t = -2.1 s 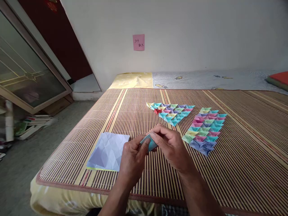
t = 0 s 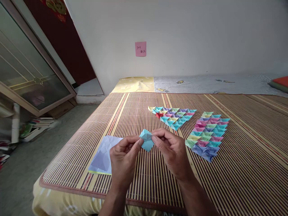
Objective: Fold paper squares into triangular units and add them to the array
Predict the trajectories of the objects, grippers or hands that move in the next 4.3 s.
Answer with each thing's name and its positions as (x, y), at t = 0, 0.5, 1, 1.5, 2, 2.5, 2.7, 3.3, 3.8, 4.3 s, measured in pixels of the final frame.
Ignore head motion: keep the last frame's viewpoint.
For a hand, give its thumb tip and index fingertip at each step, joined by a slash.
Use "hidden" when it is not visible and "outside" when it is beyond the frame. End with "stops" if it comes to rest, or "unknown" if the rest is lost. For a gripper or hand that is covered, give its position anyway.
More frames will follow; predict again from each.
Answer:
light blue origami paper: (146, 140) (146, 142) (146, 144) (148, 150) (148, 152) (150, 151) (150, 152) (154, 150) (150, 139) (151, 136)
left hand: (143, 139)/(142, 139) (143, 139)/(141, 141) (145, 139)/(141, 144) (147, 141)/(143, 137) (149, 144)/(147, 145) (149, 143)/(147, 142) (150, 143)/(148, 148) (150, 144)/(150, 151) (146, 140)/(146, 145) (149, 141)/(149, 146)
right hand: (152, 137)/(150, 140) (152, 138)/(151, 140) (152, 139)/(152, 142) (152, 143)/(152, 148) (151, 145)/(151, 147) (152, 140)/(154, 149) (151, 141)/(153, 148) (151, 139)/(156, 149) (148, 142)/(149, 146) (150, 138)/(150, 141)

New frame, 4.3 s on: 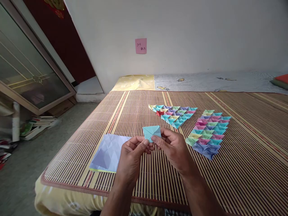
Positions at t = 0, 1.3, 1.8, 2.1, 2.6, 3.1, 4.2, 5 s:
light blue origami paper: (152, 134) (143, 133) (145, 136) (146, 138) (145, 146) (145, 148) (148, 144) (152, 146)
left hand: (151, 139)/(150, 144) (140, 137)/(139, 137) (142, 138)/(138, 140) (145, 138)/(139, 137) (143, 137)/(142, 143) (146, 139)/(145, 144) (153, 144)/(147, 150) (153, 145)/(147, 157)
right hand: (151, 136)/(151, 139) (150, 136)/(146, 140) (150, 136)/(150, 140) (151, 137)/(152, 143) (149, 142)/(150, 146) (148, 142)/(154, 152) (149, 138)/(152, 146) (151, 136)/(154, 145)

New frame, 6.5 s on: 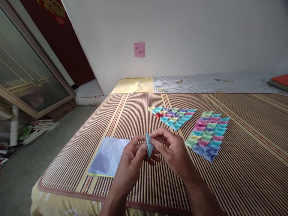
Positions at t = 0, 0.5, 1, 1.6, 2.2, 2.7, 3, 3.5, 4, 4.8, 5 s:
light blue origami paper: (149, 145) (148, 144) (147, 144) (147, 145) (144, 141) (145, 143) (146, 144) (147, 145) (149, 149) stops
left hand: (149, 142)/(152, 141) (149, 143)/(150, 139) (147, 140)/(147, 140) (147, 142)/(151, 135) (146, 141)/(143, 142) (146, 142)/(144, 145) (147, 142)/(144, 146) (146, 141)/(143, 144) (151, 145)/(150, 152) (151, 146)/(146, 148) (149, 146)/(145, 141)
right hand: (151, 139)/(150, 139) (148, 144)/(148, 141) (149, 145)/(147, 142) (150, 143)/(146, 142) (150, 144)/(146, 142) (149, 141)/(148, 146) (150, 141)/(151, 145) (150, 141)/(151, 145) (150, 142)/(150, 147) (149, 139)/(152, 144) (149, 139)/(152, 145)

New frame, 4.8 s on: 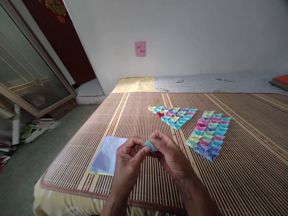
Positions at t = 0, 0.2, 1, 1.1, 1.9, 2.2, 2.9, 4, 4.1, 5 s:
light blue origami paper: (151, 146) (152, 146) (145, 144) (146, 146) (154, 151) (148, 141) (151, 142) (153, 149) (154, 149) (151, 147)
left hand: (152, 145)/(148, 147) (151, 145)/(146, 140) (146, 140)/(143, 144) (145, 139)/(143, 144) (153, 145)/(150, 155) (148, 140)/(147, 149) (147, 142)/(147, 144) (148, 149)/(149, 153) (149, 149)/(149, 152) (147, 145)/(147, 152)
right hand: (150, 138)/(154, 143) (150, 139)/(153, 145) (146, 142)/(148, 151) (147, 141)/(149, 152) (150, 142)/(161, 153) (144, 144)/(150, 147) (150, 142)/(153, 151) (151, 146)/(149, 154) (151, 146)/(148, 153) (154, 145)/(150, 148)

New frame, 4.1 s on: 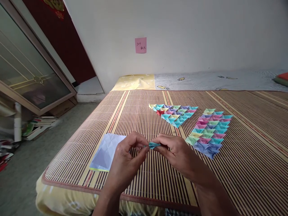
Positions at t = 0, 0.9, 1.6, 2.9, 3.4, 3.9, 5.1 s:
light blue origami paper: (153, 146) (151, 144) (150, 135) (148, 138) (148, 139) (146, 144) (154, 145)
left hand: (148, 146)/(148, 149) (147, 142)/(147, 149) (139, 134)/(139, 137) (144, 135)/(149, 133) (146, 136)/(149, 135) (146, 136)/(152, 133) (143, 133)/(155, 135)
right hand: (150, 143)/(147, 150) (153, 142)/(150, 145) (164, 131)/(160, 134) (155, 135)/(149, 136) (153, 135)/(148, 139) (150, 139)/(145, 145) (160, 137)/(150, 142)

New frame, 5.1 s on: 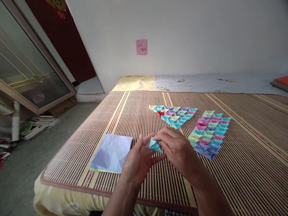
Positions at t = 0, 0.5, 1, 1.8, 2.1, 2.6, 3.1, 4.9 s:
light blue origami paper: (155, 145) (149, 144) (149, 147) (149, 144) (142, 144) (140, 140) (143, 143) (154, 134)
left hand: (143, 133)/(155, 136) (144, 136)/(149, 132) (148, 138)/(154, 139) (143, 137)/(149, 129) (140, 137)/(145, 128) (132, 136)/(137, 128) (101, 129)/(104, 120) unknown
right hand: (160, 138)/(151, 143) (154, 140)/(153, 143) (155, 144)/(151, 148) (159, 141)/(152, 142) (155, 142)/(148, 145) (154, 140)/(150, 143) (156, 143)/(151, 147) unknown

